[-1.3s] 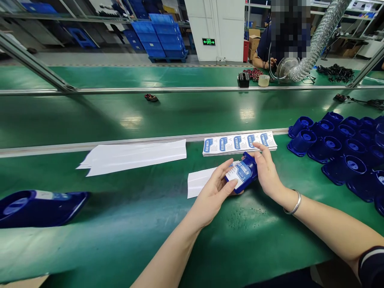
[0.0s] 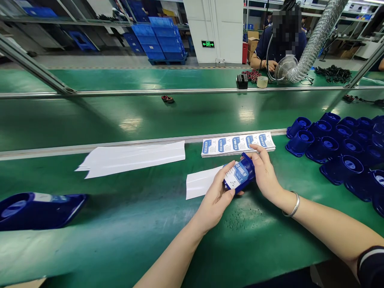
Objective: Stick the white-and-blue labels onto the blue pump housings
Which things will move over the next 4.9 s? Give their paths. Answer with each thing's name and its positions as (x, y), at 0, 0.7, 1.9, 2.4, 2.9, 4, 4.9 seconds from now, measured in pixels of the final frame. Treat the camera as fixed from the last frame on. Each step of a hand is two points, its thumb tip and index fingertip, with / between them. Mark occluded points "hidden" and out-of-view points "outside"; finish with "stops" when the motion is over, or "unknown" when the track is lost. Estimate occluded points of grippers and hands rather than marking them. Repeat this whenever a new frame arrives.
blue pump housing: (239, 174) (239, 175) (138, 199) (64, 211) (45, 217) hidden hidden
white-and-blue label: hidden hidden (229, 181) (229, 181) (230, 174) (360, 72) outside
left hand: (236, 186)/(236, 163) (236, 185)/(235, 163) (146, 187)/(129, 177) (79, 201)/(27, 199) (222, 193)/(214, 162) (228, 177)/(221, 159) unknown
right hand: (254, 154)/(250, 147) (254, 154)/(249, 148) (235, 181)/(234, 168) (230, 197)/(221, 190) (230, 175)/(228, 157) (338, 107)/(368, 79) outside

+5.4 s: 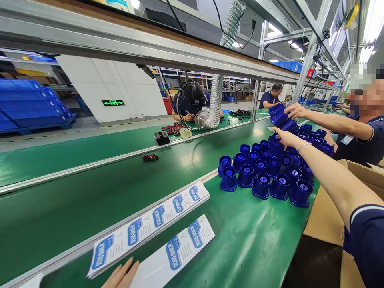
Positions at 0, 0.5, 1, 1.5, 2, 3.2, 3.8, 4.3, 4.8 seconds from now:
white-and-blue label: (270, 128) (240, 124) (193, 163) (193, 170) (194, 172) (194, 167) (217, 131) (254, 131) (215, 145)
pair of blue pump housings: (282, 150) (247, 158) (217, 191) (219, 189) (218, 194) (213, 193) (214, 189) stops
blue pump housing: hidden hidden hidden hidden hidden hidden hidden (260, 149) (230, 179)
right hand: (279, 142)/(272, 129) (257, 150)/(245, 128) (224, 180)/(204, 164) (224, 175)/(200, 168) (221, 182)/(200, 171) (210, 184)/(197, 167) (231, 151)/(224, 132) (257, 144)/(257, 131) (231, 183)/(223, 147)

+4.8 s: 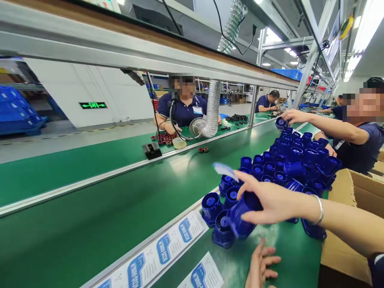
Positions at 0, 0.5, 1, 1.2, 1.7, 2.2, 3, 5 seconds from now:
white-and-blue label: (225, 170) (236, 224) (277, 160) (271, 165) (297, 146) (299, 137) (288, 158) (295, 178)
blue pump housing: (245, 214) (232, 273) outside outside outside outside hidden hidden
right hand: (246, 218)/(233, 172) outside/(262, 236) (278, 187)/(279, 160) (277, 192)/(275, 167) (291, 170)/(298, 151) (294, 164)/(302, 142) (287, 192)/(287, 160) (306, 206)/(304, 182)

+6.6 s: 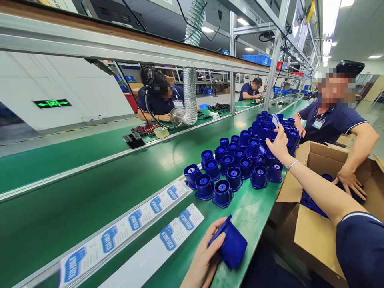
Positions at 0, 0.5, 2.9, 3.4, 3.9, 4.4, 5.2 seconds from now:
white-and-blue label: (275, 122) (276, 128) (272, 115) (276, 144) (274, 130) (154, 195) (155, 250)
blue pump housing: (230, 242) (230, 244) hidden hidden (229, 241) (155, 272) (146, 283)
right hand: (267, 140)/(278, 124) (268, 142)/(280, 128) (268, 135)/(275, 119) (271, 161)/(279, 148) (269, 147)/(276, 134) (153, 192)/(166, 182) (145, 261)/(163, 242)

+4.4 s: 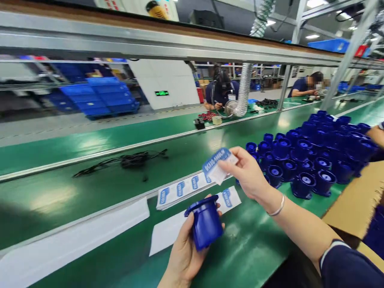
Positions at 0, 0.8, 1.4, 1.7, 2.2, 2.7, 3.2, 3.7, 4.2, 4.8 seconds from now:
white-and-blue label: (219, 166) (210, 207) (211, 218) (216, 213) (214, 237) (213, 218) stops
blue pump housing: (205, 222) (198, 226) (198, 225) (197, 226) (195, 226) (199, 225) stops
left hand: (197, 212)/(206, 198) (191, 225)/(194, 211) (195, 226)/(188, 209) (191, 224)/(190, 209) (188, 224)/(187, 210) (199, 227)/(191, 208) (200, 228)/(195, 208) (201, 228)/(195, 210) (199, 228)/(195, 210) (205, 228)/(196, 210)
right hand: (220, 162)/(226, 158) (205, 211)/(215, 204) (206, 219)/(214, 214) (211, 215)/(219, 209) (213, 245)/(220, 230) (206, 223)/(217, 216) stops

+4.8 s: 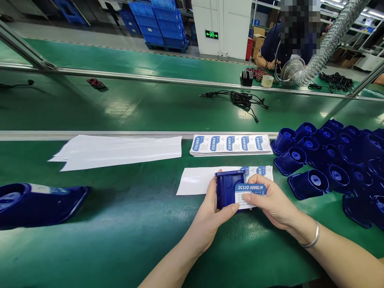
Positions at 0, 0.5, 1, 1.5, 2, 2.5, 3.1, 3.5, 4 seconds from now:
white-and-blue label: (250, 195) (249, 195) (248, 197) (249, 193) (241, 190) (240, 200) (233, 205) (237, 204) (241, 201)
blue pump housing: (231, 190) (231, 190) (229, 193) (229, 190) (223, 187) (230, 193) (231, 197) (239, 197) (243, 197)
left hand: (238, 200)/(227, 172) (240, 199)/(223, 170) (235, 191)/(220, 171) (242, 202)/(220, 171) (225, 185)/(224, 172) (225, 193)/(229, 179) (213, 196)/(226, 184) (226, 187)/(249, 191) (234, 186)/(247, 186)
right hand: (243, 198)/(251, 190) (242, 197)/(250, 191) (241, 201)/(247, 192) (249, 187)/(246, 183) (252, 184)/(260, 191) (254, 188)/(267, 205) (247, 193)/(256, 203) (264, 177)/(257, 168) (258, 180)/(248, 167)

